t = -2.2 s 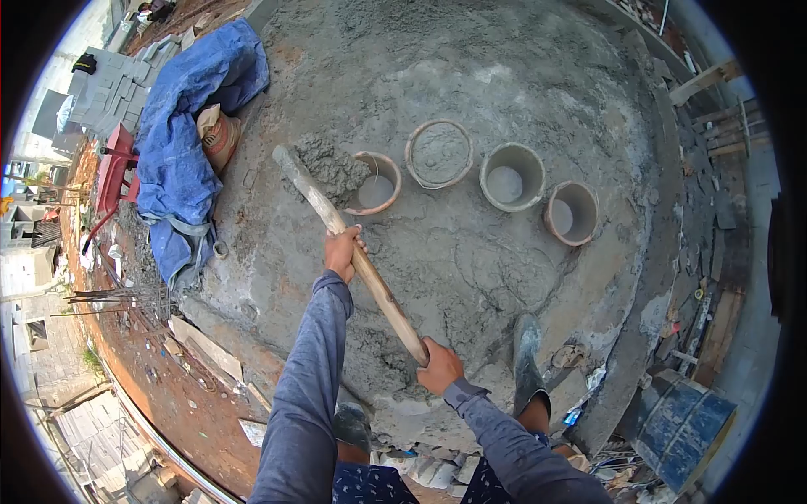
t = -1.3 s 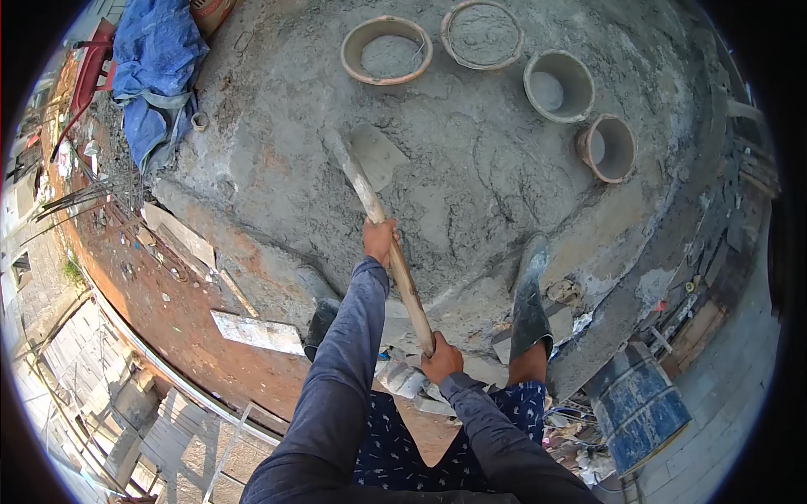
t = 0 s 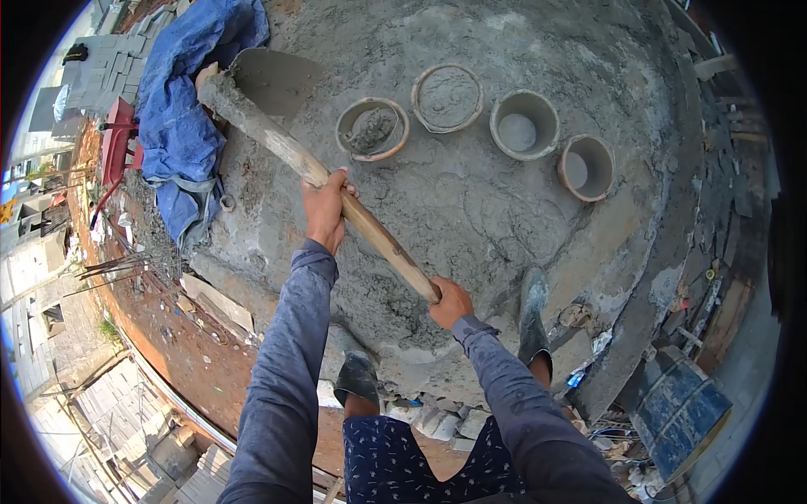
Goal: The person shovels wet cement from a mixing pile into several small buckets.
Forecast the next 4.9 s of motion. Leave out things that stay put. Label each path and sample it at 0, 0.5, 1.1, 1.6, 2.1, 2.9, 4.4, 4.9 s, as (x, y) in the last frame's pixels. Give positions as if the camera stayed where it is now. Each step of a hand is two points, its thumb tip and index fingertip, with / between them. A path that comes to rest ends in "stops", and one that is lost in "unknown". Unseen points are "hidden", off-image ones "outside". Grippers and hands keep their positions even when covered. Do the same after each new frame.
wooden-handled hoe: (315, 174) (381, 244) (460, 337) (577, 224) (552, 128) (441, 323) (350, 204) (394, 360)
left hand: (346, 172)/(327, 168) (408, 251)/(394, 246) (463, 314)/(460, 318) (559, 181)/(552, 180) (583, 141)/(566, 126) (448, 316)/(444, 318) (400, 218)/(382, 215) (406, 351)/(405, 354)
right hand: (433, 305)/(432, 286) (437, 371)/(444, 361) (451, 433)/(450, 428) (593, 400)/(584, 367) (549, 288)/(552, 276) (412, 400)/(419, 399) (416, 365)/(423, 353) (395, 445)/(405, 436)

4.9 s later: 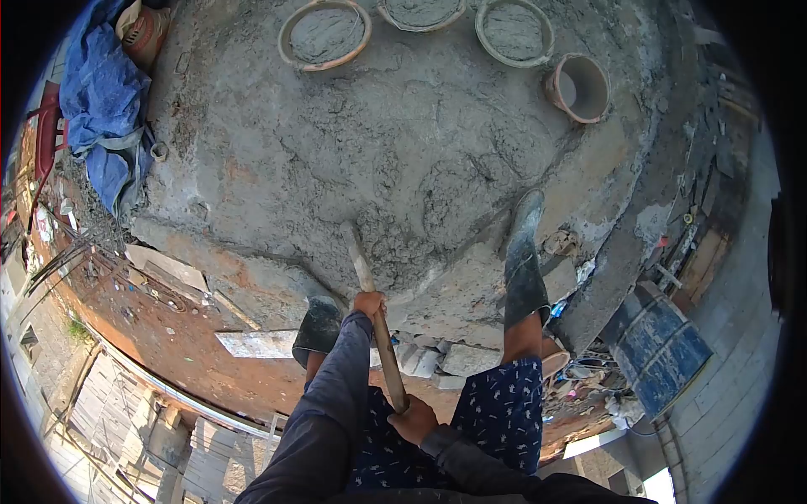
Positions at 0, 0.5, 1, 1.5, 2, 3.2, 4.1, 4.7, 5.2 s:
wooden-handled hoe: (372, 309) (440, 287) (598, 143) (583, 59) (361, 174) (589, 184) (471, 167) (420, 155) (408, 200)
left hand: (383, 293)/(382, 298) (484, 245)/(480, 250) (655, 159)/(646, 149) (686, 125)/(674, 100) (405, 194)/(392, 186) (669, 208)/(663, 207) (501, 150)/(492, 153) (519, 156)/(486, 128) (572, 17)/(562, 19)
right hand: (392, 417)/(401, 402) (562, 493)/(541, 472) (631, 317)/(631, 302) (601, 262)/(609, 254) (390, 336)/(403, 331) (671, 396)/(674, 369) (701, 277)/(695, 247) (655, 113)/(650, 106) (618, 72)/(619, 78)

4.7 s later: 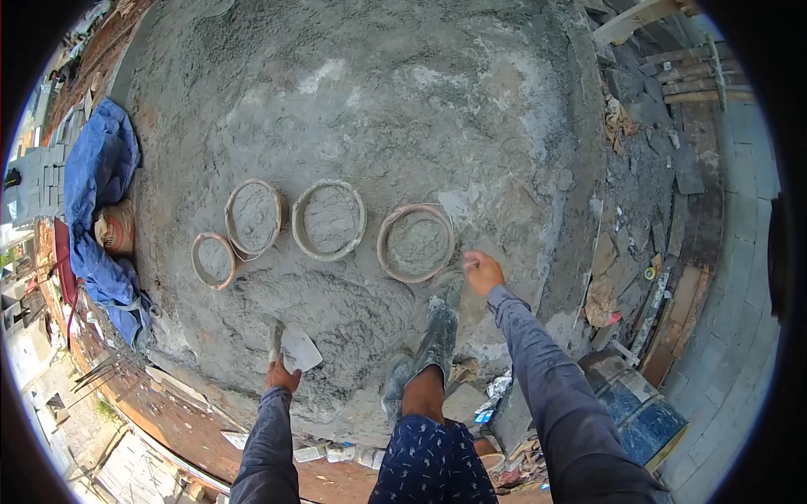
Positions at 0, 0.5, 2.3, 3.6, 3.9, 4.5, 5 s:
wooden-handled hoe: (280, 350) (272, 385) stops
grey-green bucket: (329, 220) (329, 218) hidden (508, 196) stops
left hand: (299, 372)/(279, 354) (349, 198)/(343, 205) (764, 282)/(753, 283) unknown
right hand: (467, 267)/(466, 256) (426, 225)/(435, 228) unknown

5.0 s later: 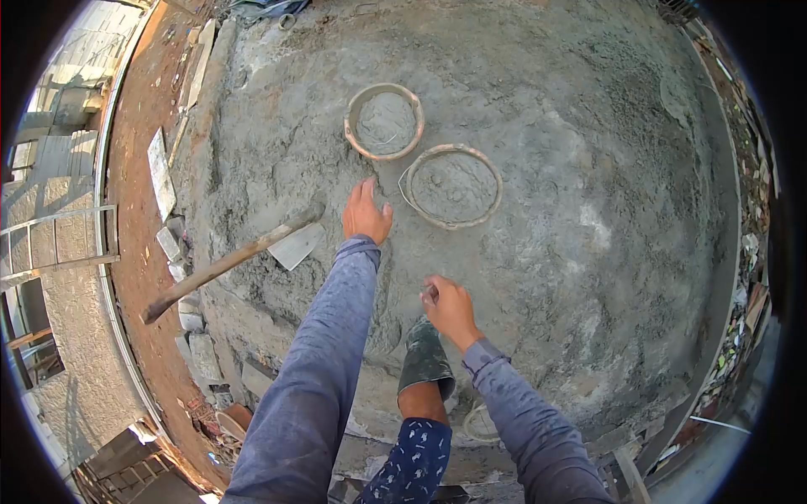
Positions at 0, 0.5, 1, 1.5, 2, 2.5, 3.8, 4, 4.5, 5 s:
small orange bucket: (383, 121) (385, 123) (398, 150) (491, 329) outside (520, 498) stops
cement-coated orange bucket: (454, 185) (453, 181) (524, 301) outside outside outside outside (473, 503) (466, 502) (466, 502)
left hand: (384, 203)/(370, 177) (392, 153)/(385, 143) (404, 154)/(386, 157) (520, 361)/(507, 374) outside outside unknown
right hand: (426, 296)/(428, 286) (410, 189)/(419, 191) (539, 367)/(543, 381) outside outside outside unknown

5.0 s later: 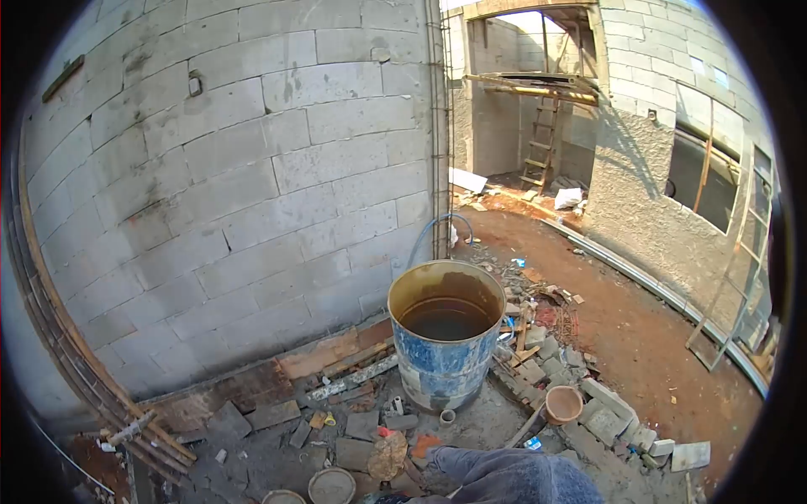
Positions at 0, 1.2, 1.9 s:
left hand: (372, 475)/(352, 461) (347, 404)/(326, 391) outside
right hand: (410, 448)/(417, 434) (355, 434)/(361, 428) (328, 451)/(332, 439)

